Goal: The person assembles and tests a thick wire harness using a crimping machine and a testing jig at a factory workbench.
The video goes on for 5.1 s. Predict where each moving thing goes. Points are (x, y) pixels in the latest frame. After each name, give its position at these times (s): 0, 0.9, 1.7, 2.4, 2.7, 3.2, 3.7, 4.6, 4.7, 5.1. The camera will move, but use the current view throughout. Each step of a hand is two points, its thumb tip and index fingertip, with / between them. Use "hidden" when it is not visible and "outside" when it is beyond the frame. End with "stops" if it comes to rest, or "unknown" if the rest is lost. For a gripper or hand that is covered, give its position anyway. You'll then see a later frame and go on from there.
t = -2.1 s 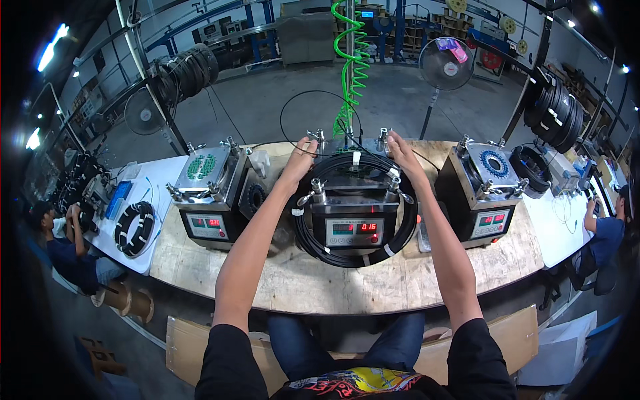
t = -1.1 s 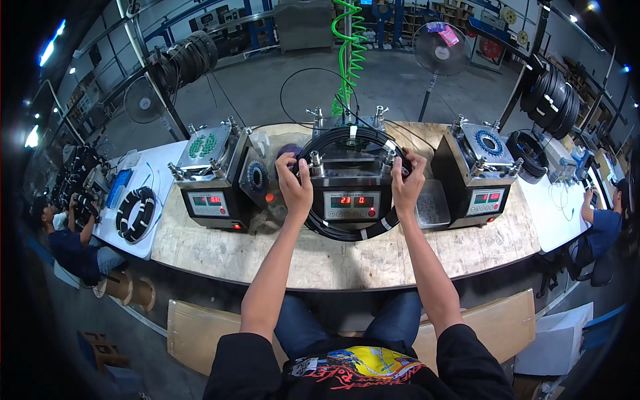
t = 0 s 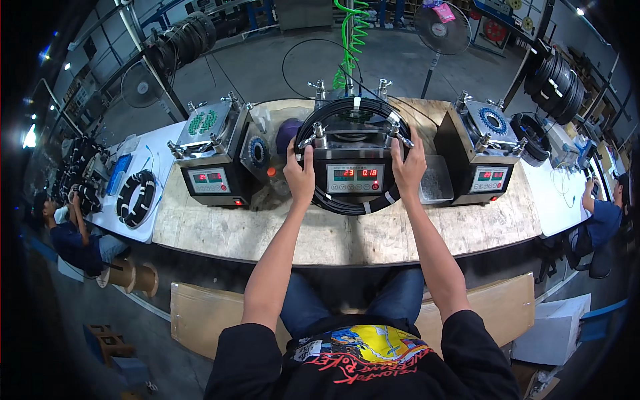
left hand: (310, 146)/(299, 134) (317, 181)/(298, 179) (322, 190)/(306, 192) (332, 205)/(325, 206) (323, 188)/(315, 189) stops
right hand: (397, 140)/(413, 126) (397, 182)/(411, 177) (387, 193)/(393, 193) (386, 199)/(399, 201) (348, 199)/(351, 192) (332, 194)/(335, 194) (329, 199)/(333, 199) (327, 201)/(330, 197) (325, 206)/(328, 201) (329, 208)/(328, 200)

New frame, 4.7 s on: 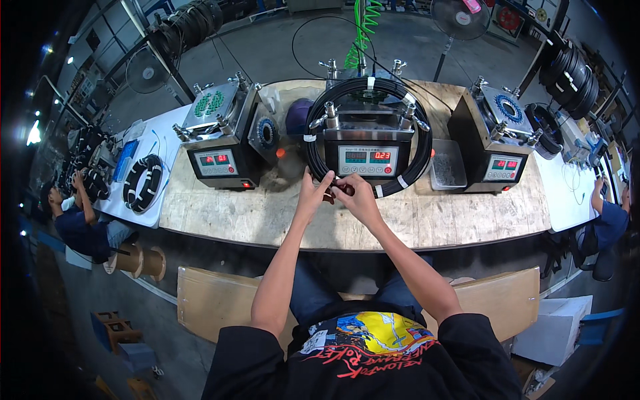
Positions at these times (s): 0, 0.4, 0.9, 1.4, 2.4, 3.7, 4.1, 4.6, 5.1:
left hand: (333, 171)/(324, 168) (335, 171)/(327, 167) (325, 164)/(320, 157) (301, 103)/(314, 112) (311, 103)/(320, 121) (309, 130)/(321, 143) (307, 133)/(320, 151) stops
right hand: (336, 188)/(339, 183) (341, 191)/(339, 182) (359, 185)/(356, 173) (433, 101)/(424, 116) (435, 107)/(425, 125) (439, 128)/(431, 135) (437, 130)/(427, 136) (422, 138)/(430, 138) (416, 146)/(427, 142)

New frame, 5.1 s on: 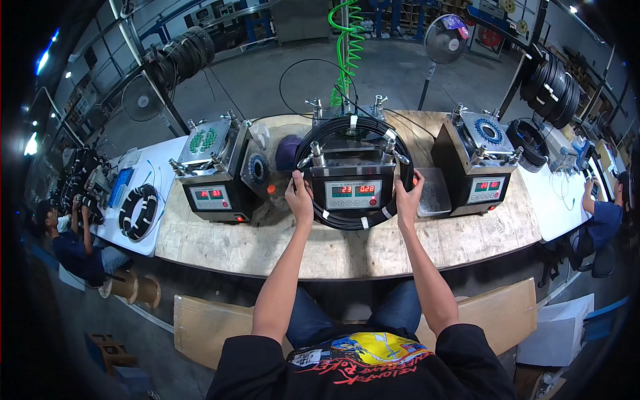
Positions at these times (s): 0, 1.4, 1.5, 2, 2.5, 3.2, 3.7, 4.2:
left hand: (294, 172)/(306, 186) (288, 160)/(304, 181) (288, 161)/(306, 181) (284, 168)/(305, 182) (298, 129)/(305, 137) (311, 124)/(315, 136) (306, 152)/(306, 137) (301, 154)/(302, 142)
right hand: (397, 178)/(408, 172) (421, 157)/(405, 173) (418, 155)/(404, 170) (420, 157)/(403, 171) (398, 120)/(391, 126) (392, 115)/(388, 123) (404, 142)/(403, 133) (386, 94)/(389, 107)

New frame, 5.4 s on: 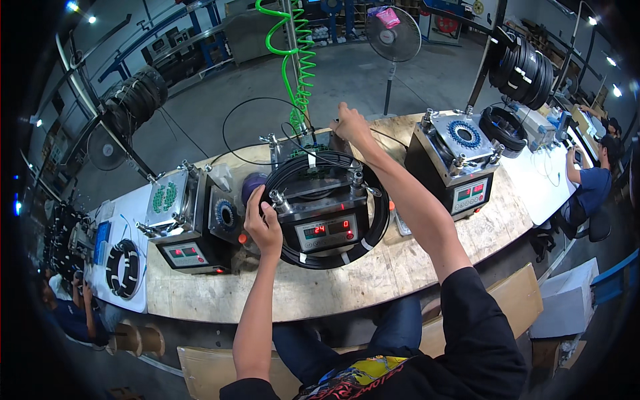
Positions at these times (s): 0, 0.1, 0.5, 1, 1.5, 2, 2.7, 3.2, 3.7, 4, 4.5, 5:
left hand: (262, 204)/(261, 189) (265, 203)/(263, 187) (268, 199)/(266, 185) (252, 156)/(267, 159) (276, 128)/(279, 135) (277, 120)/(299, 128) (277, 209)/(271, 206) (297, 210)/(289, 207) (311, 204)/(267, 173) (306, 205)/(263, 175) (303, 203)/(264, 178) (305, 205)/(266, 180)
right hand: (329, 124)/(338, 108) (331, 125)/(335, 110) (347, 123)/(342, 113) (373, 156)/(369, 151) (378, 157)/(377, 147) (377, 158)/(376, 148) (374, 157)/(369, 150) (375, 171)/(373, 152) (373, 182)/(380, 173) (364, 187)/(380, 164) (348, 193)/(363, 162) (328, 135)/(327, 128)

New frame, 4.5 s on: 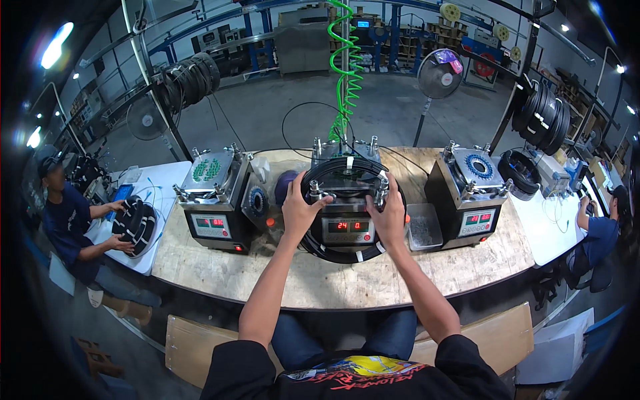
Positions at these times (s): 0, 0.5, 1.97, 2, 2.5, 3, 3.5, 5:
left hand: (332, 199)/(302, 172) (333, 201)/(304, 175) (339, 149)/(336, 142) (340, 153)/(336, 145) (343, 153)/(337, 150) (341, 143)/(335, 142) (310, 196)/(299, 194) (284, 218)/(286, 208)
right hand: (371, 198)/(389, 173) (362, 149)/(361, 143) (378, 146)/(378, 144) (378, 146)/(378, 145) (375, 149)/(376, 147) (373, 151)/(375, 148) (390, 178)/(390, 173) (415, 204)/(409, 189)

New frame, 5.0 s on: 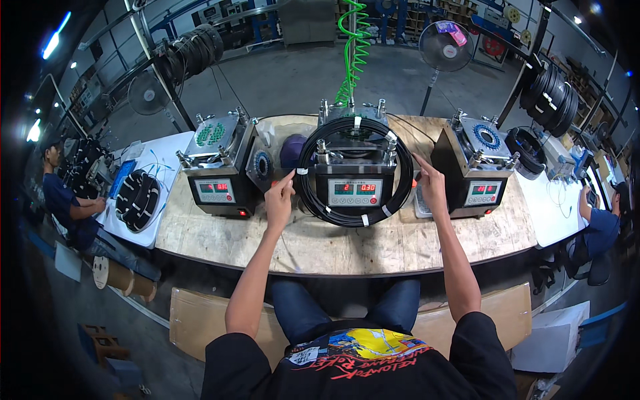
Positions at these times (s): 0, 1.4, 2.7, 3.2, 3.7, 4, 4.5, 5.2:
coiled black cable with white tape: (355, 171) (352, 272) (353, 265) stops
square metal jig plate with green connectors: (354, 131) (354, 131) (354, 131) (353, 119) (332, 104) (323, 97) (329, 92) (318, 94)
air gun on green coiled hose: hidden hidden hidden (352, 99) (352, 99) (352, 99) (365, 101) (381, 75)
left hand: (290, 179)/(293, 170) (307, 278)/(295, 249) (323, 163)/(311, 145) (344, 139)/(334, 122) (319, 122)/(313, 128) (317, 119)/(310, 129) (323, 119)/(298, 104) (318, 124)/(295, 105)
right hand: (424, 170)/(417, 154) (397, 269)/(404, 248) (402, 136)/(401, 135) (383, 109)/(384, 115) (349, 79)/(349, 86) (369, 90)/(371, 87) (360, 116)/(359, 103) (400, 47)/(397, 56)

